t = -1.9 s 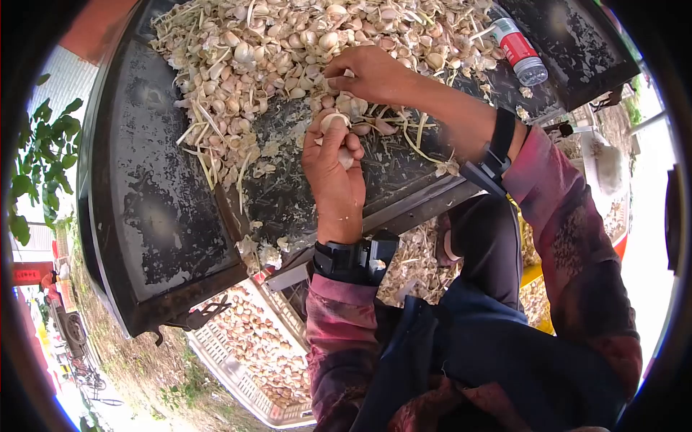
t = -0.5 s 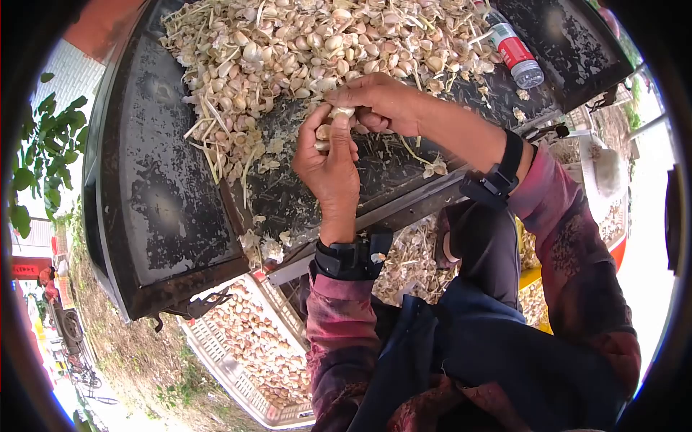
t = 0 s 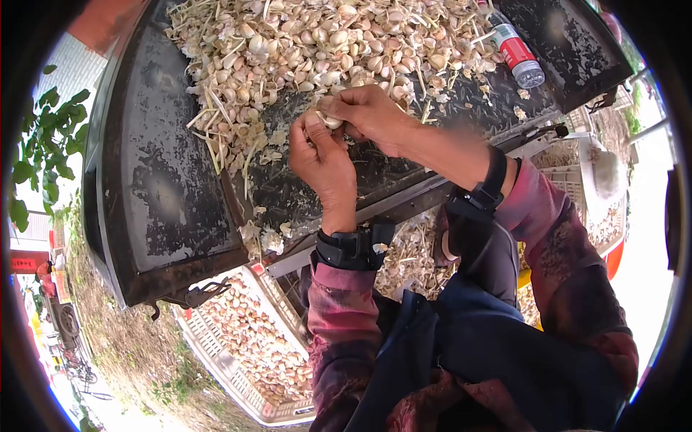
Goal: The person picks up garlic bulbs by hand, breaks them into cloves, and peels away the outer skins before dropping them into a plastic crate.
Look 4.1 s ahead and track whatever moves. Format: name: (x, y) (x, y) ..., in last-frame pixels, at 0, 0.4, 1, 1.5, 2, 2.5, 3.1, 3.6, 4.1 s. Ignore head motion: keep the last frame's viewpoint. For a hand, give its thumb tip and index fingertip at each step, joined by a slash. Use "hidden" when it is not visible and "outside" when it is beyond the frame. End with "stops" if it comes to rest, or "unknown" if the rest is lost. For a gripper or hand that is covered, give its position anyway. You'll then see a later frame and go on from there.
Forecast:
handful of garlic cloves: (328, 131) (328, 133) (338, 157) (284, 163) (298, 167) (297, 162) (275, 172) hidden hidden
pale garlic clove: (332, 121) (340, 93) (324, 113) hidden hidden hidden hidden hidden hidden
pale garlic clove: hidden hidden hidden hidden hidden (277, 129) (266, 145) hidden hidden
left hand: (316, 114)/(324, 110) (302, 120)/(321, 117) (316, 117)/(324, 114) (253, 152)/(272, 142) (268, 143)/(287, 148) (268, 138)/(278, 133) (257, 152)/(266, 146) outside outside
right hand: (324, 104)/(327, 119) (335, 76)/(338, 94) (322, 103)/(321, 109) (308, 97)/(313, 90) (313, 94)/(308, 89) (268, 125)/(269, 121) (267, 104)/(271, 98) (273, 104)/(281, 99) (268, 109)/(281, 100)

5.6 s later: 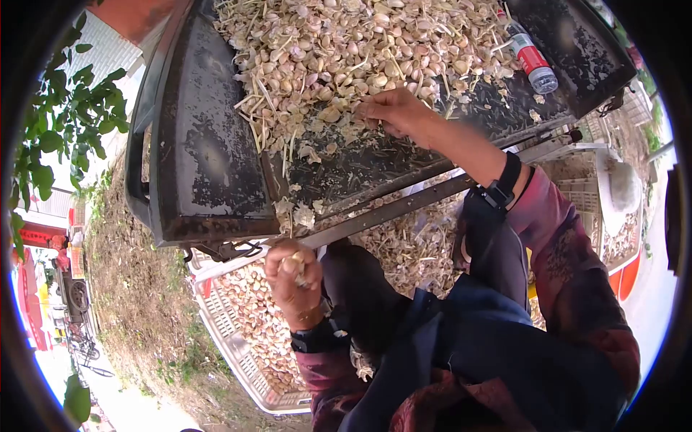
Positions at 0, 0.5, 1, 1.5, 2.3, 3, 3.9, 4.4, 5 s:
papery garlic bulb piece: (330, 113) (342, 122) (355, 131) (361, 134) (365, 136) (375, 138) (338, 124) (344, 128) (348, 132)
left hand: (286, 262)/(290, 254) (273, 278)/(279, 277) (356, 137)/(344, 124) (360, 140)/(351, 139) (364, 143)/(358, 144) (361, 145)/(368, 137) (334, 136)/(343, 138) (341, 138)/(353, 143) (346, 132)/(343, 126)
right hand: (360, 106)/(360, 121) (334, 118)/(327, 110) (346, 122)/(352, 127) (364, 123)/(364, 136) (366, 134)/(373, 150) (374, 116)/(364, 141) (331, 128)/(334, 122) (337, 118)/(340, 126) (333, 116)/(342, 120)

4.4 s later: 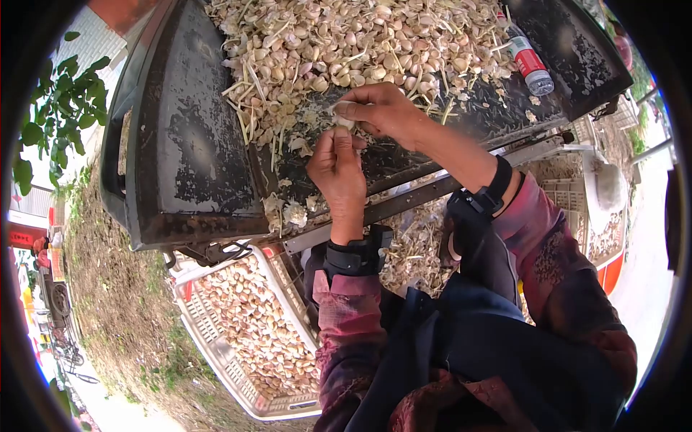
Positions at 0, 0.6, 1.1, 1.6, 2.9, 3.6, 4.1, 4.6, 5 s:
papery garlic bulb piece: (343, 119) (347, 123) (342, 127) (352, 126) (354, 143) hidden hidden hidden hidden
left hand: (341, 129)/(353, 135) (348, 123)/(344, 117) (322, 127)/(332, 131) (339, 126)/(344, 130) (341, 144)/(333, 134) (333, 133)/(342, 134) (330, 126)/(331, 115) (315, 133)/(324, 127) (326, 124)/(322, 122)
right hand: (339, 107)/(340, 116) (334, 105)/(342, 110) (339, 124)/(333, 114) (356, 124)/(347, 118) (361, 155)/(358, 134) (342, 69)/(340, 62) (334, 96)/(337, 104) (328, 84)/(328, 77) (313, 100)/(334, 107)

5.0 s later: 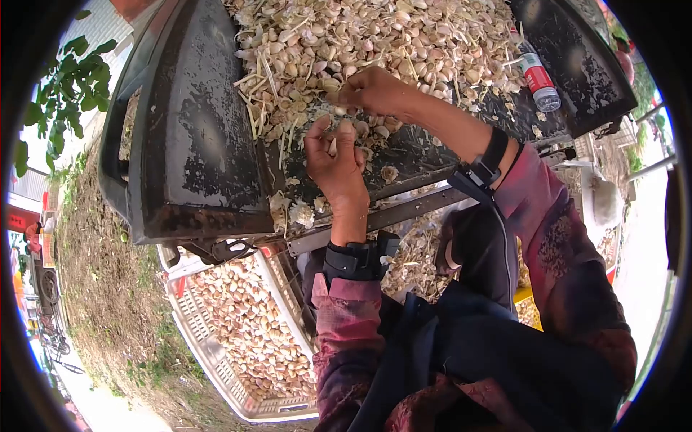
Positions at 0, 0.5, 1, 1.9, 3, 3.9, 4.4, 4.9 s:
pale garlic clove: (339, 110) (338, 136) (334, 154) hidden hidden hidden hidden hidden
pale garlic clove: hidden hidden hidden hidden hidden (380, 141) (393, 151) (383, 142)
left hand: (343, 124)/(338, 121) (335, 134)/(335, 124) (320, 148)/(332, 142) (276, 322)/(285, 297) (302, 204)/(328, 202) (376, 149)/(364, 131) (388, 154)/(387, 144) (367, 139)/(375, 141)
right hand: (330, 98)/(349, 107) (341, 123)/(351, 138) (358, 122)/(353, 123) (295, 320)/(303, 309) (332, 84)/(328, 79) (377, 124)/(371, 131) (395, 136)/(392, 143) (389, 131)/(382, 131)

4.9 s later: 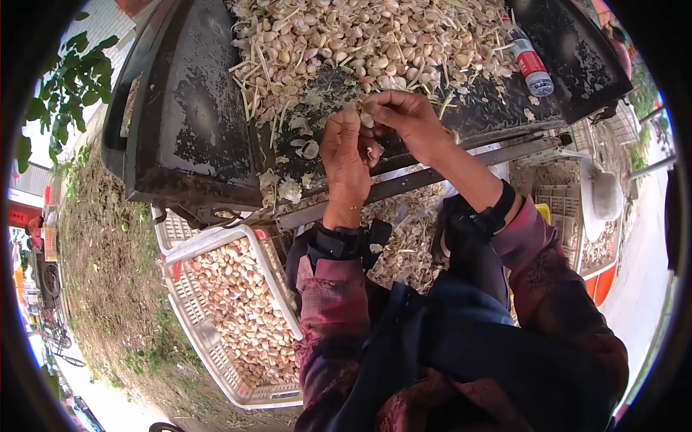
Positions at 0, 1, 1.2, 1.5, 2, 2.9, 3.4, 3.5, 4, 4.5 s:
pale garlic clove: (365, 118) (374, 104) (383, 107) (401, 97) (407, 144) hidden hidden hidden hidden hidden
left hand: (348, 113)/(358, 117) (374, 112)/(376, 107) (382, 112)/(383, 110) (423, 133)/(420, 142) (395, 120)/(404, 129) (356, 92)/(370, 99) (364, 95)/(366, 92) (359, 96)/(363, 98) (329, 97)/(341, 114) (376, 107)/(372, 118)
right hand: (371, 107)/(365, 108) (382, 107)/(376, 101) (389, 103)/(382, 102) (411, 88)/(400, 85) (403, 127)/(386, 123) (381, 65)/(380, 56) (373, 92)/(367, 101) (372, 96)/(363, 98) (386, 90)/(364, 85) (376, 94)/(366, 90)

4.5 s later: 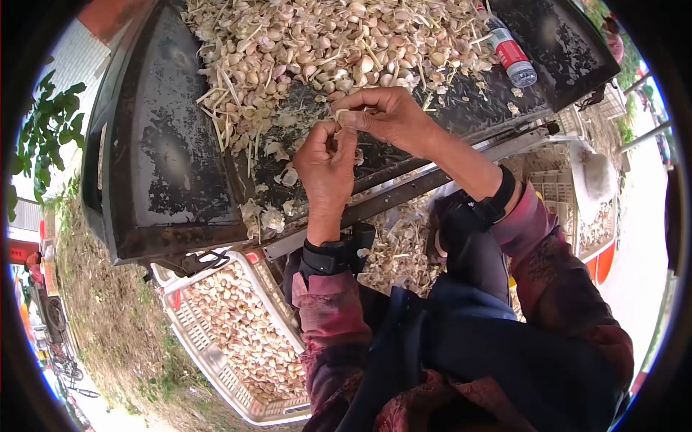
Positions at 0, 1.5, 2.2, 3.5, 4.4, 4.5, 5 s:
papery garlic clove: hidden hidden hidden hidden (332, 130) (326, 133) (338, 149)
left hand: (349, 126)/(346, 138) (291, 285)/(311, 284) (249, 310)/(270, 318) (268, 267)/(279, 263) (333, 138)/(326, 125) (327, 140)/(323, 127) (336, 150)/(333, 146)
right hand: (346, 114)/(336, 109) (307, 280)/(290, 275) (291, 313)/(281, 307) (354, 111)/(347, 101) (332, 127)/(327, 121) (328, 130)/(324, 126) (339, 139)/(341, 143)

